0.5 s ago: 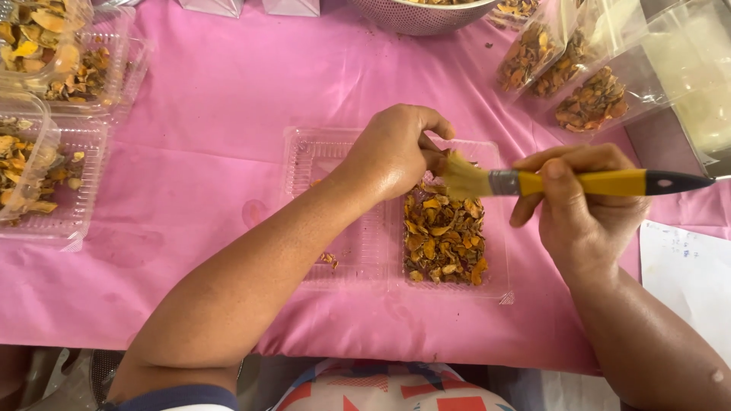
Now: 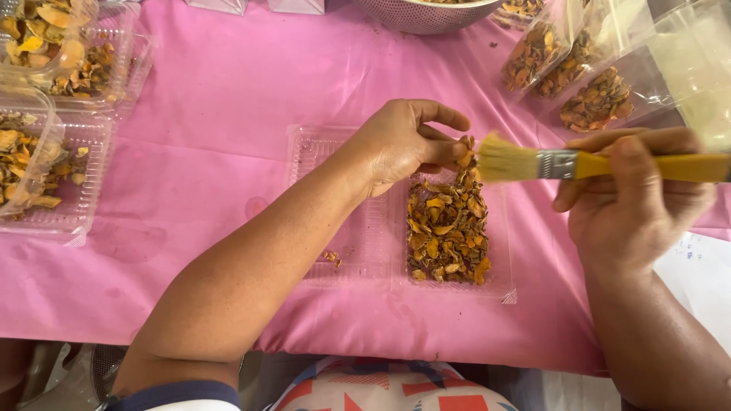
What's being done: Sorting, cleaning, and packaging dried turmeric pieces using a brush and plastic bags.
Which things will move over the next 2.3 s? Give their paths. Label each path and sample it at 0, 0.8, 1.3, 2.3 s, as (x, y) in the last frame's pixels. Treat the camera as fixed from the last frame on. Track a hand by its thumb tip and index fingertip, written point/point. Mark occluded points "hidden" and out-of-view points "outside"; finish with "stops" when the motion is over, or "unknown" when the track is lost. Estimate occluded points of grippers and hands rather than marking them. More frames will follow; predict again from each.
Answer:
yellow-handled paintbrush: (634, 167) (608, 156) (594, 150) (592, 150)
dried turmeric piece: (466, 153) (464, 133) (427, 156) (369, 191)
left hand: (465, 154)/(468, 132) (458, 134)/(463, 113) (340, 190)/(346, 185) (425, 216)/(438, 235)
right hand: (620, 145)/(619, 158) (606, 133)/(604, 147) (594, 129)/(597, 139) (594, 129)/(596, 135)

